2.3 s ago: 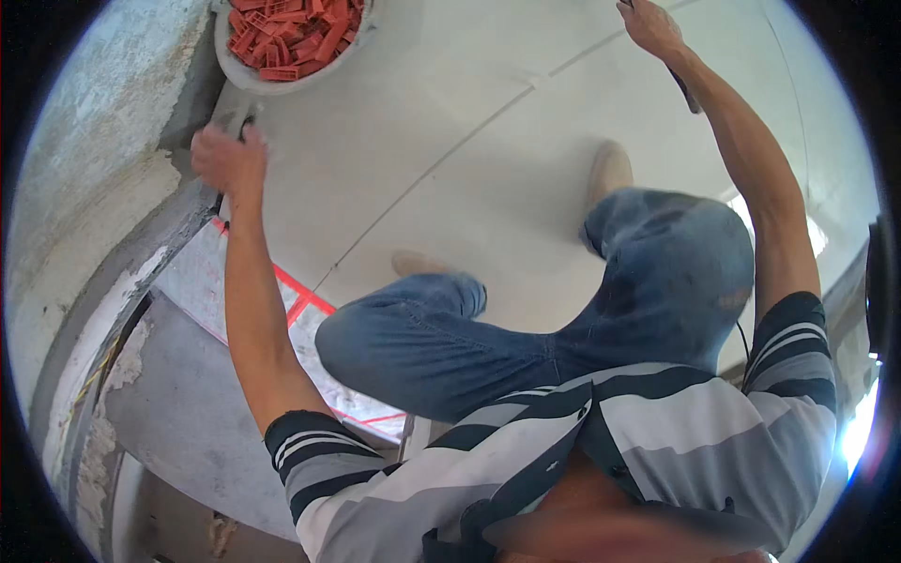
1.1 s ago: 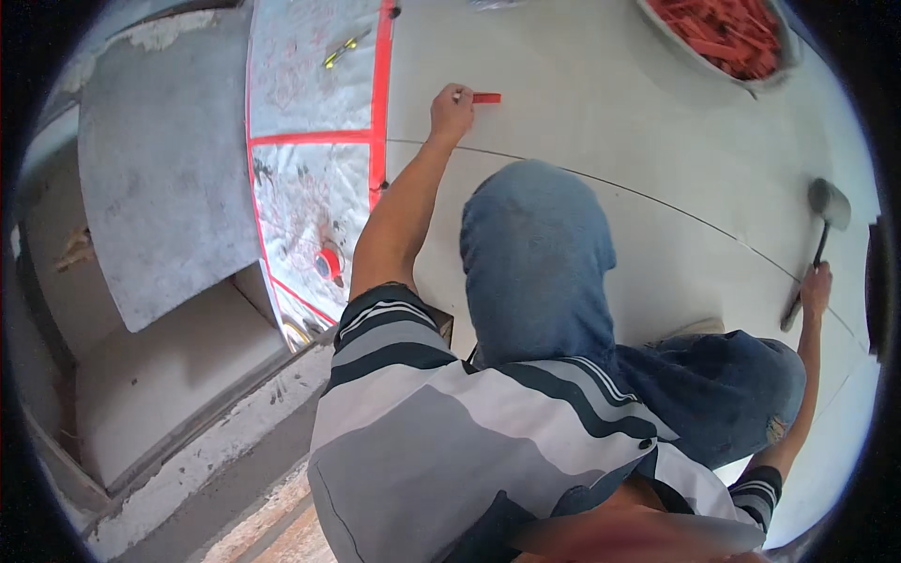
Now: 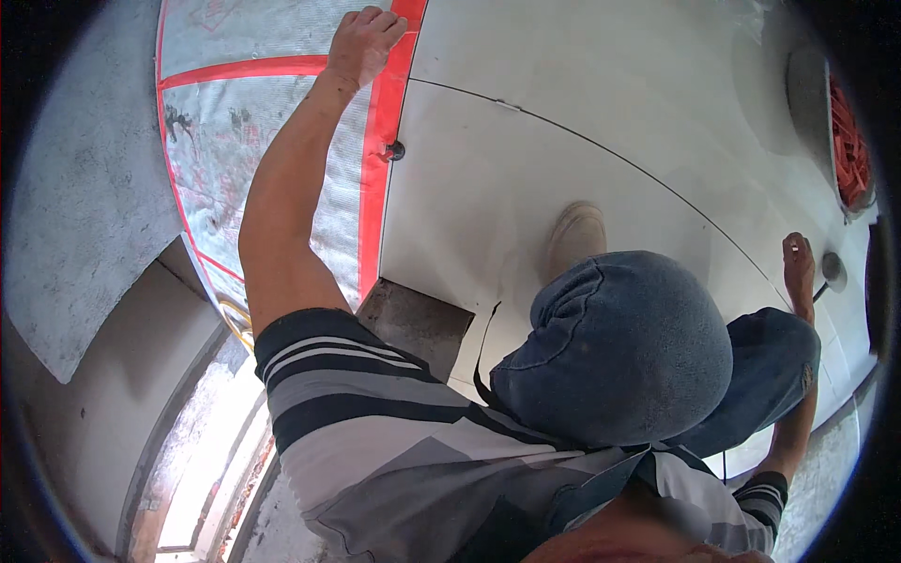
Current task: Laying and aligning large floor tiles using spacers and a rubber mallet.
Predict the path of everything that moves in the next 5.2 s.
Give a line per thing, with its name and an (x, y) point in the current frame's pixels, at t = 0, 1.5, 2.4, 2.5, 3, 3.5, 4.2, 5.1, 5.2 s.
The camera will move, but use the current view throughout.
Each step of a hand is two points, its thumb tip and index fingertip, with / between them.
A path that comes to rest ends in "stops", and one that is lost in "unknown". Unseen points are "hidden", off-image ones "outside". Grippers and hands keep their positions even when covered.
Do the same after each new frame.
red tile leveling wedge: (404, 32) (421, 110) (462, 116) (466, 116) (491, 121) (515, 117) (509, 118) (523, 113) (538, 117)
left hand: (383, 36)/(404, 19) (422, 112)/(407, 113) (379, 98)/(383, 91) (381, 96)/(383, 92) (484, 127)/(471, 121) (511, 115)/(496, 110) (487, 133)/(497, 91) (493, 120)/(493, 91) (492, 122)/(487, 86)
right hand: (787, 238)/(789, 237) (783, 225)/(782, 222) (787, 227)/(786, 227) (788, 228)/(787, 228) (780, 222)/(778, 225) (786, 220)/(786, 225) (503, 139)/(510, 93) (522, 120)/(518, 99) (528, 116)/(525, 97)

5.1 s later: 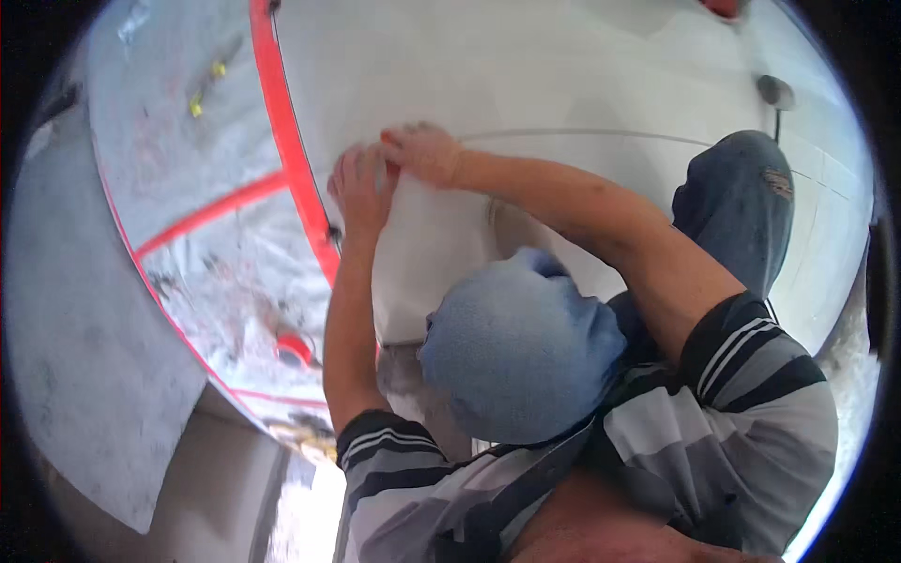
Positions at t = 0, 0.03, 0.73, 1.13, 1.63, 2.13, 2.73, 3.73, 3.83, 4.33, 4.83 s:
red tile leveling wedge: hidden hidden hidden hidden (751, 168) (750, 142) (738, 178) (722, 159) (724, 151) (729, 147) (725, 140)
left hand: (391, 167)/(376, 145) (391, 169)/(369, 144) (440, 129)/(416, 93) (528, 139)/(513, 91) (558, 200)/(586, 159) (612, 77)/(608, 59) (688, 133)/(678, 116) (683, 135)/(677, 119) (684, 138)/(679, 121) (693, 161)/(695, 135) (690, 151)/(691, 141)
right hand: (411, 154)/(398, 139) (413, 148)/(401, 134) (730, 17)/(725, 8) outside (736, 154)/(743, 153) (729, 132)/(731, 126) (718, 165)/(722, 159) (696, 163)/(695, 158) (697, 157)/(696, 151) (706, 157)/(714, 133) (704, 159)/(708, 136)

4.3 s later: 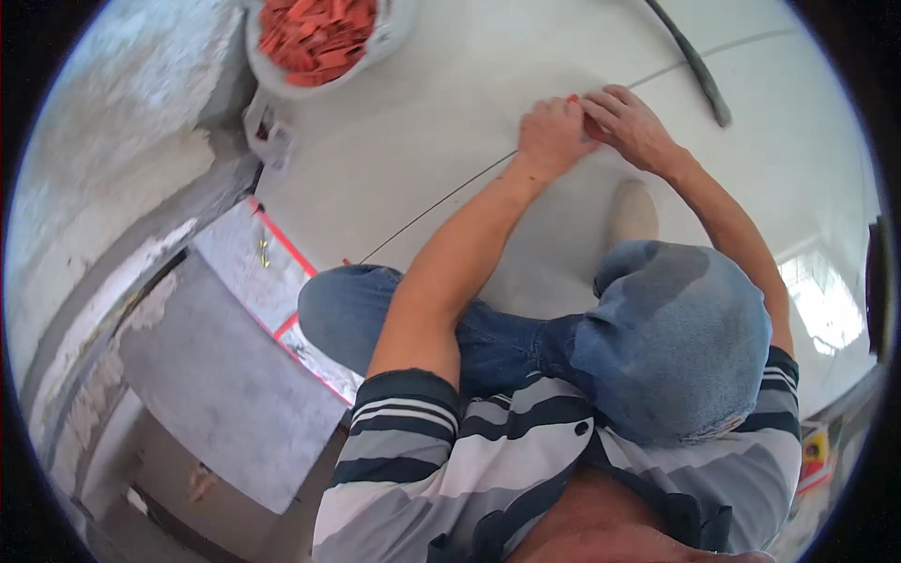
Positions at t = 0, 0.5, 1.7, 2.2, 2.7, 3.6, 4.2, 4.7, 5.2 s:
handful of red tile wedges: hidden hidden hidden hidden hidden hidden hidden (324, 42) (291, 46)
left hand: (592, 143)/(571, 114) (581, 135)/(572, 125) (352, 203)/(326, 200) (306, 201)/(289, 217) (305, 193)/(284, 206) (323, 199)/(293, 209) (312, 47)/(284, 23) (312, 49)/(310, 35) (274, 45)/(263, 24)
right hand: (601, 129)/(580, 98) (604, 131)/(581, 105) (683, 28)/(690, 24) (653, 21)/outside (436, 70)/(426, 63) (695, 31)/(707, 12) (683, 31)/(687, 27) (671, 33)/(676, 26) outside

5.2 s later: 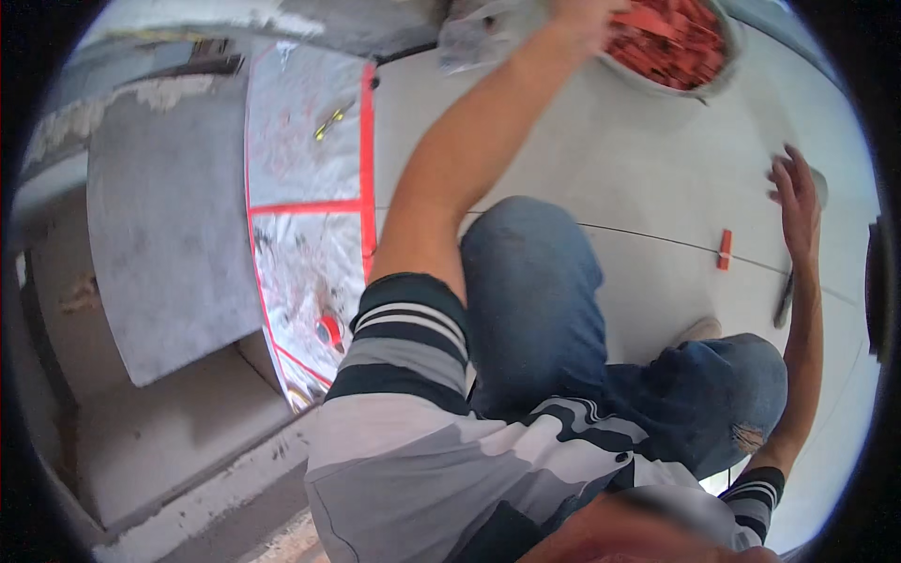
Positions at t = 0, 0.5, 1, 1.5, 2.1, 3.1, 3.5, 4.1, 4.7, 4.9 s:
handful of red tile wedges: (633, 20) (534, 113) (532, 170) (529, 160) (537, 153) (515, 179) (445, 155) (687, 139) (767, 282) (751, 268)
left hand: (633, 7)/outside (532, 118)/(515, 102) (478, 184)/(449, 167) (399, 184)/(375, 187) (431, 288)/(406, 299) (446, 291)/(422, 291) (432, 140)/(461, 128) (694, 121)/(700, 145) (786, 250)/(783, 266) (768, 246)/(761, 256)
right hand: (783, 177)/(789, 155) (515, 79)/(513, 103) (514, 150)/(513, 162) (507, 148)/(513, 157) (512, 142)/(518, 150) (494, 161)/(500, 168) (440, 137)/(456, 133) (687, 168)/(693, 155) (798, 309)/(793, 303) (800, 318)/(800, 315)

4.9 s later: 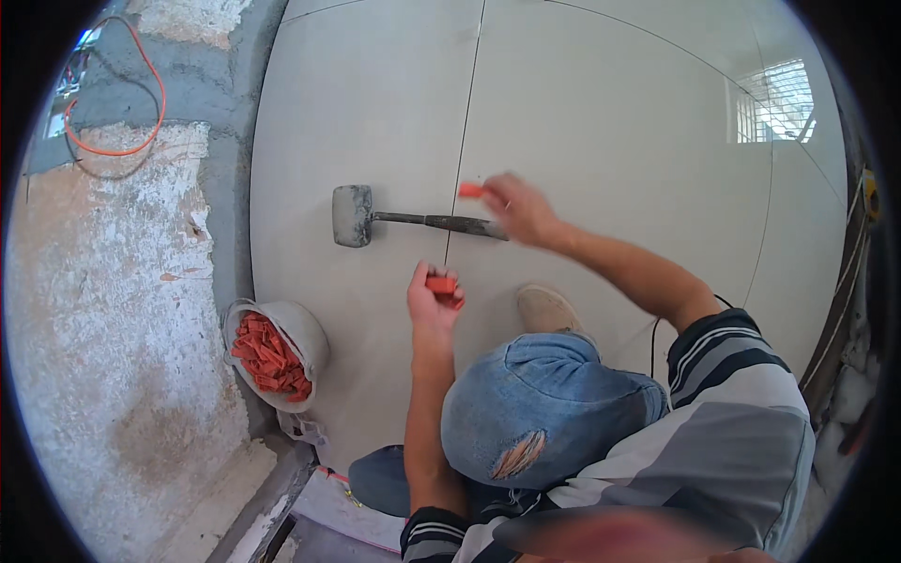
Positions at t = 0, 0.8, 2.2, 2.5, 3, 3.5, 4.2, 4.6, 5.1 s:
red tile leveling wedge: (476, 191) (507, 69) (470, 5) (457, 10) (437, 18) hidden hidden (491, 32) (487, 31)
handful of red tile wedges: (443, 287) (412, 284) (444, 147) (452, 146) (445, 149) (445, 149) (444, 151) (447, 149) (450, 147)
left hand: (422, 262)/(432, 273) (425, 273)/(412, 282) (459, 141)/(440, 140) (460, 140)/(443, 140) (451, 142)/(438, 139) stops
right hand: (491, 195)/(492, 188) (512, 58)/(508, 48) (485, 7)/outside (444, 5)/outside (445, 21)/(438, 19) (481, 5)/(480, 3) (511, 6)/outside (521, 49)/(493, 35) (510, 47)/(496, 31)

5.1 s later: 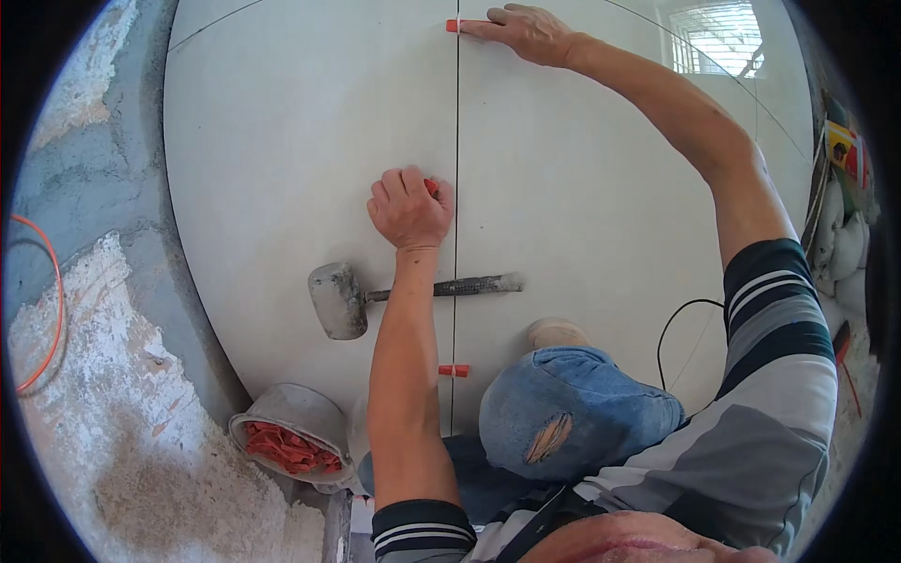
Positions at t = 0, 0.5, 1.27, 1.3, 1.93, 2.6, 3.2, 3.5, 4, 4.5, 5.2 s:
rubber mallet with black handle: (384, 296) (384, 296) (384, 296) (384, 296) (411, 297) (440, 293) (494, 275) (512, 258) (575, 204) (582, 210) (595, 225)
gray bucket of red wedges: (293, 438) (293, 438) (293, 438) (293, 438) (293, 438) (293, 438) (263, 430) (271, 409) (136, 129) outside hidden
red tile leveling wedge: (462, 27) (445, 31) (440, 31) (459, 21) hidden hidden hidden (446, 43) stops
handful of red tile wedges: (429, 187) (437, 189) (445, 180) (459, 170) (454, 375) hidden hidden (235, 464) (34, 354) hidden hidden
left hand: (424, 181)/(414, 179) (433, 179)/(421, 179) (453, 171)/(440, 167) (454, 169)/(441, 166) (467, 377)/(448, 370) (297, 394)/(284, 401) (220, 433)/(223, 436) (198, 450)/(206, 451) unknown
right hand: (488, 44)/(465, 21) (447, 19)/(485, 8) (475, 23)/(487, 24) (475, 25)/(489, 23) (485, 271)/(485, 235) (515, 269)/(515, 251) (509, 257)/(511, 226) (511, 254)/(511, 241) (563, 201)/(565, 195) (571, 211)/(572, 204) (604, 253)/(612, 252)

